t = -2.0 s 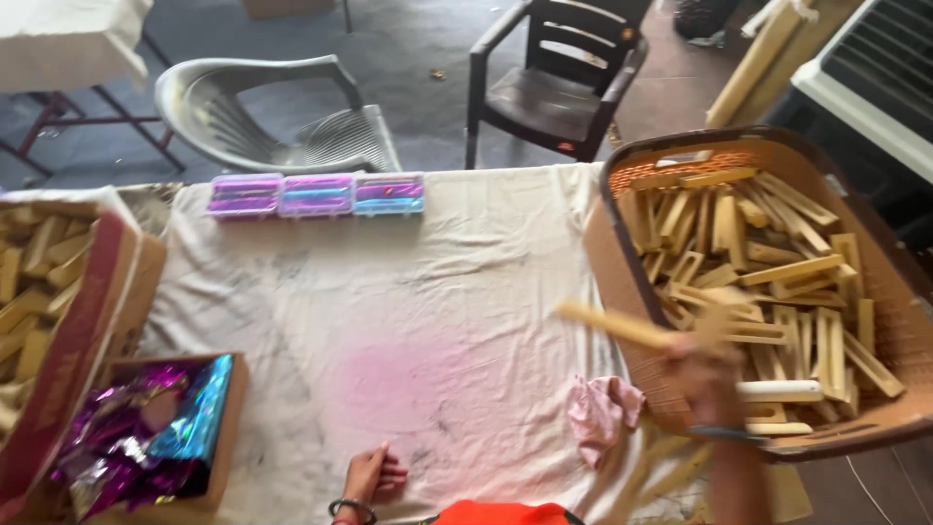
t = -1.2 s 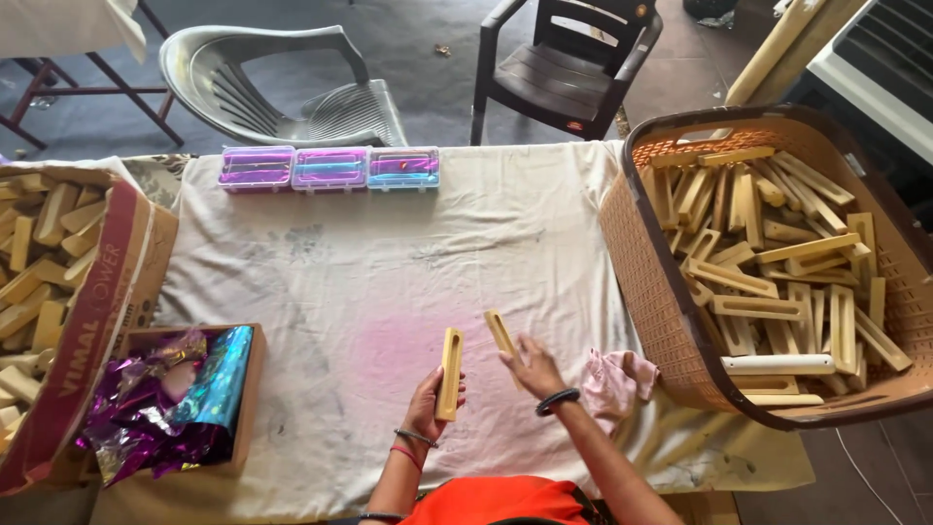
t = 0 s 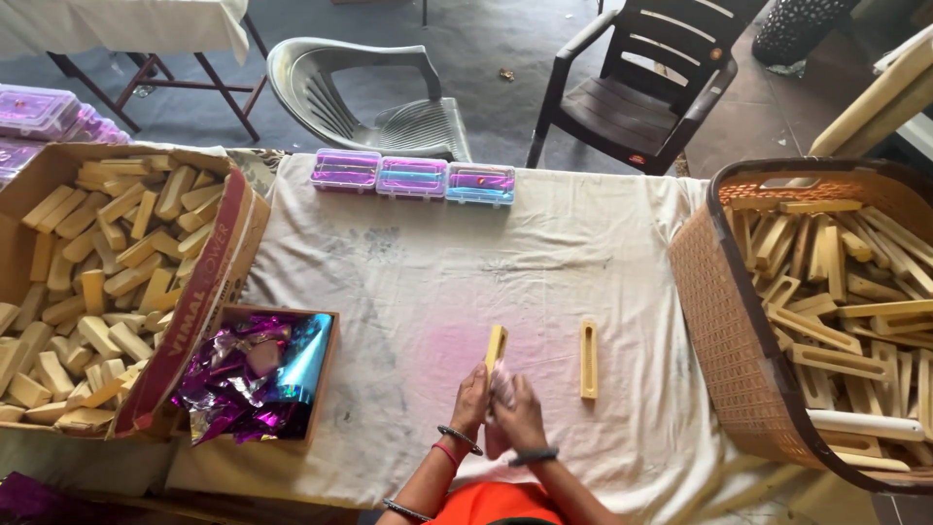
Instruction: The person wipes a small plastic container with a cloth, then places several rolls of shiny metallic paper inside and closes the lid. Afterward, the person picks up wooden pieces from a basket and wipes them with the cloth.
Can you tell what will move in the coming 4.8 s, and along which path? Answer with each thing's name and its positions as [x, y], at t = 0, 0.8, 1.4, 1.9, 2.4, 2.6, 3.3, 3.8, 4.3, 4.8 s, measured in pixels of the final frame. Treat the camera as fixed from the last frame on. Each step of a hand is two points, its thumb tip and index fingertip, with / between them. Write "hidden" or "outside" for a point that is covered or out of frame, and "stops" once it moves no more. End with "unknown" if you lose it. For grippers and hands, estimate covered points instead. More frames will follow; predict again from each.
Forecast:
slotted wooden piece: [493, 365] [473, 357] [483, 390] [495, 374] [481, 359] [495, 373] [482, 337] [504, 387] [479, 352] [497, 381]
pink cloth: [501, 394] [514, 391] [494, 335] [557, 332] [491, 389] [523, 352] [469, 377] [524, 321] [472, 403] [513, 325]
left hand: [482, 364]/[498, 360] [463, 346]/[476, 335] [460, 356]/[497, 358] [492, 368]/[502, 384] [473, 356]/[493, 365] [497, 371]/[503, 379] [468, 358]/[484, 349] [500, 375]/[513, 391] [449, 344]/[486, 355] [492, 363]/[513, 373]
right hand: [495, 390]/[505, 381] [509, 385]/[519, 379] [488, 360]/[486, 346] [556, 306]/[557, 304] [482, 383]/[497, 367] [507, 347]/[519, 342] [462, 404]/[462, 378] [521, 320]/[522, 319] [473, 408]/[472, 390] [513, 316]/[504, 312]

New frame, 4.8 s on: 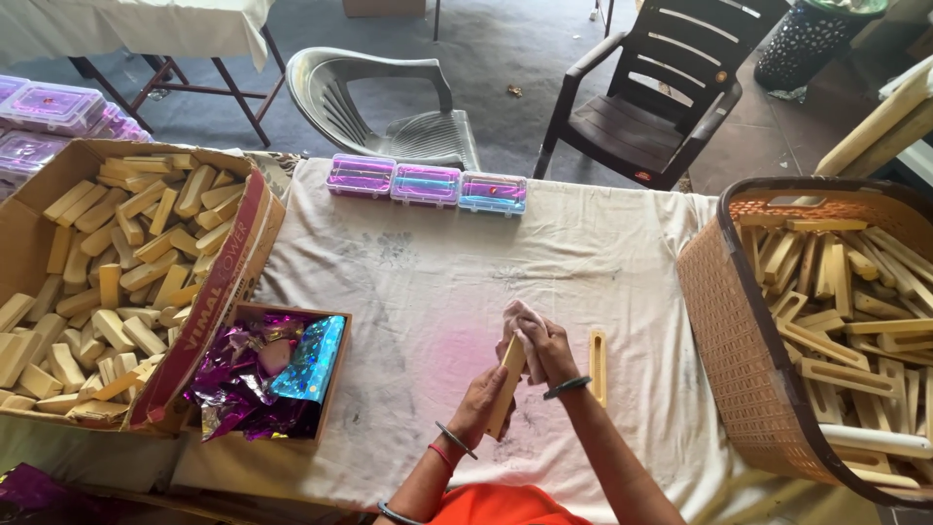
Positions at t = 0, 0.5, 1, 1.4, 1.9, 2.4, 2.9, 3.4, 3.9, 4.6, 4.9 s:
slotted wooden piece: [506, 385] [512, 400] [513, 351] [521, 380] [511, 389] [513, 380] [506, 374] [495, 353] [492, 364] [495, 376] [491, 364]
pink cloth: [523, 330] [528, 353] [501, 374] [540, 345] [533, 347] [570, 350] [527, 377] [493, 418] [494, 401] [521, 364] [504, 423]
left hand: [502, 366]/[521, 377] [510, 365]/[530, 379] [494, 360]/[515, 365] [525, 384]/[529, 390] [508, 366]/[523, 356] [502, 362]/[519, 373] [501, 362]/[516, 361] [490, 355]/[497, 343] [475, 354]/[491, 363] [490, 357]/[503, 376] [495, 359]/[498, 358]
right hand: [523, 321]/[513, 317] [527, 367]/[531, 339] [499, 382]/[503, 363] [539, 335]/[534, 327] [538, 348]/[539, 330] [576, 332]/[579, 318] [522, 352]/[531, 347] [495, 385]/[498, 376] [488, 384]/[488, 379] [508, 371]/[502, 367] [499, 408]/[492, 403]

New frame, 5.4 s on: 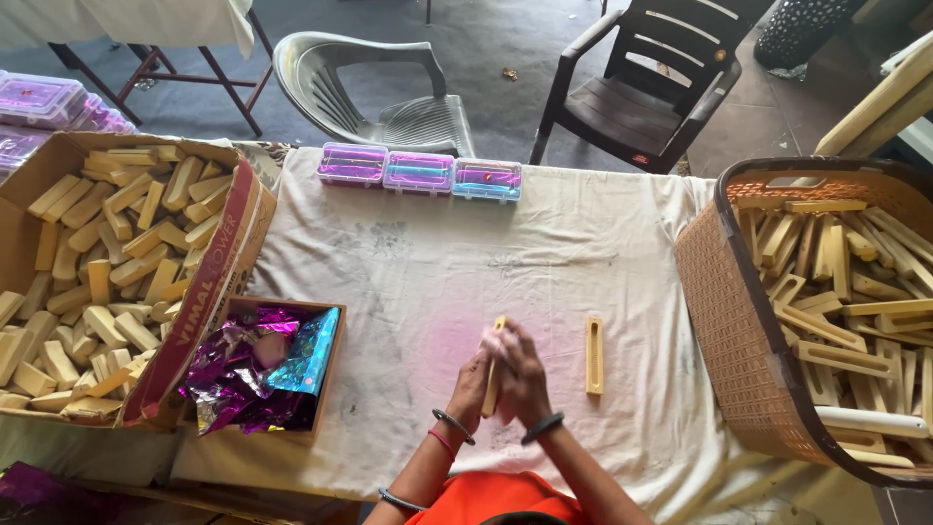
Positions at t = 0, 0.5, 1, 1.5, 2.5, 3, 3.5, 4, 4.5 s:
slotted wooden piece: [493, 370] [503, 360] [485, 335] [494, 354] [492, 364] [482, 365] [486, 349] [480, 346] [493, 339]
pink cloth: [501, 350] [514, 334] [485, 366] [512, 349] [513, 335] [499, 355] [493, 407] [492, 406] [507, 359]
left hand: [483, 349]/[501, 354] [502, 351]/[518, 364] [458, 339]/[493, 342] [495, 346]/[504, 355] [481, 344]/[506, 364] [471, 344]/[498, 355] [480, 334]/[501, 346] [466, 324]/[485, 330] [485, 333]/[506, 337]
right hand: [500, 353]/[491, 336] [515, 325]/[510, 313] [481, 377]/[478, 350] [503, 327]/[501, 328] [503, 320]/[504, 307] [486, 368]/[487, 369] [492, 378]/[485, 376] [486, 404]/[481, 394] [505, 370]/[505, 356]

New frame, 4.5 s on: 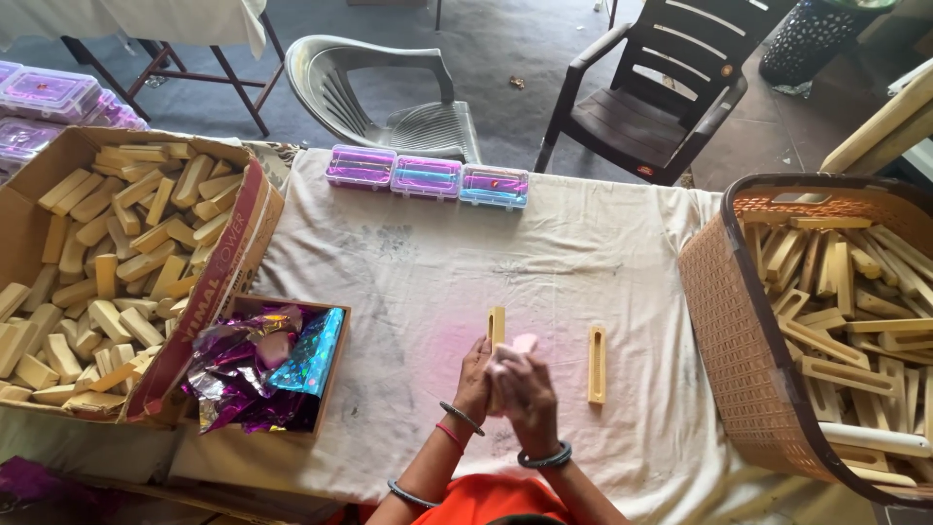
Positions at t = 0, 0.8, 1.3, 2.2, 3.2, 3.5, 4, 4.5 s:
slotted wooden piece: [496, 344] [489, 344] [493, 371] [489, 355] [467, 354] stops
slotted wooden piece: [596, 365] [596, 365] [596, 365] [596, 365] [505, 353] [491, 369] [494, 377] [498, 376]
pink cloth: [509, 365] [502, 363] [517, 412] [530, 402] [519, 400] [536, 380] [508, 382] [513, 370]
left hand: [487, 338]/[508, 343] [483, 337]/[498, 342] [456, 332]/[461, 335] [471, 368]/[476, 356] [503, 365]/[511, 370] [479, 359]/[494, 367] [484, 363]/[499, 378] [490, 362]/[506, 376]
right hand: [507, 376]/[507, 362] [491, 380]/[497, 364] [530, 388]/[525, 370] [545, 392]/[541, 379] [518, 396]/[527, 376] [536, 358]/[541, 354] [498, 390]/[494, 385] [503, 385]/[501, 388]

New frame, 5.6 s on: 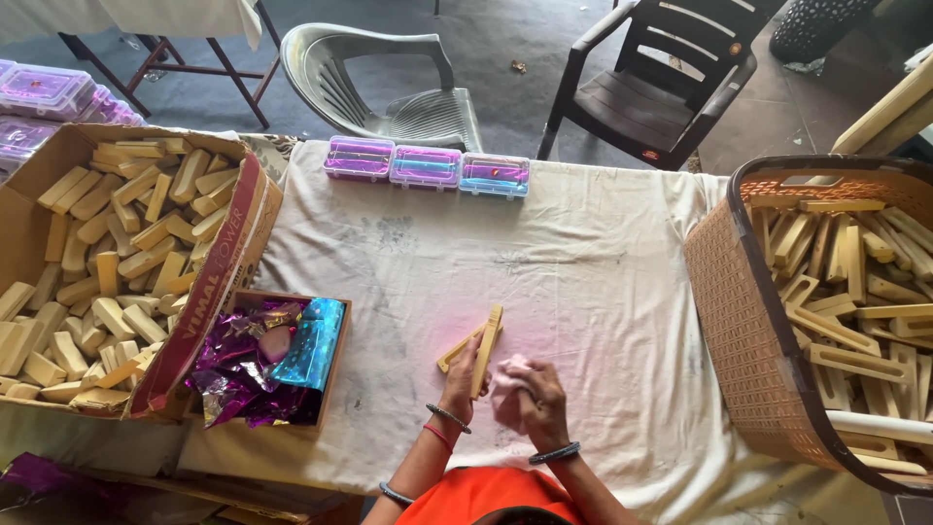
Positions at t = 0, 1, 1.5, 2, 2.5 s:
slotted wooden piece: [485, 351] [500, 376] [507, 376] [488, 338] [502, 390]
pink cloth: [512, 391] [521, 337] [528, 362] [490, 388] [529, 354]
left hand: [475, 341]/[491, 338] [490, 352]/[510, 357] [505, 358]/[518, 369] [474, 342]/[489, 328] [504, 364]/[520, 376]
right hand: [513, 391]/[502, 376] [509, 345]/[509, 330] [532, 338]/[522, 336] [484, 389]/[487, 361] [527, 314]/[525, 320]

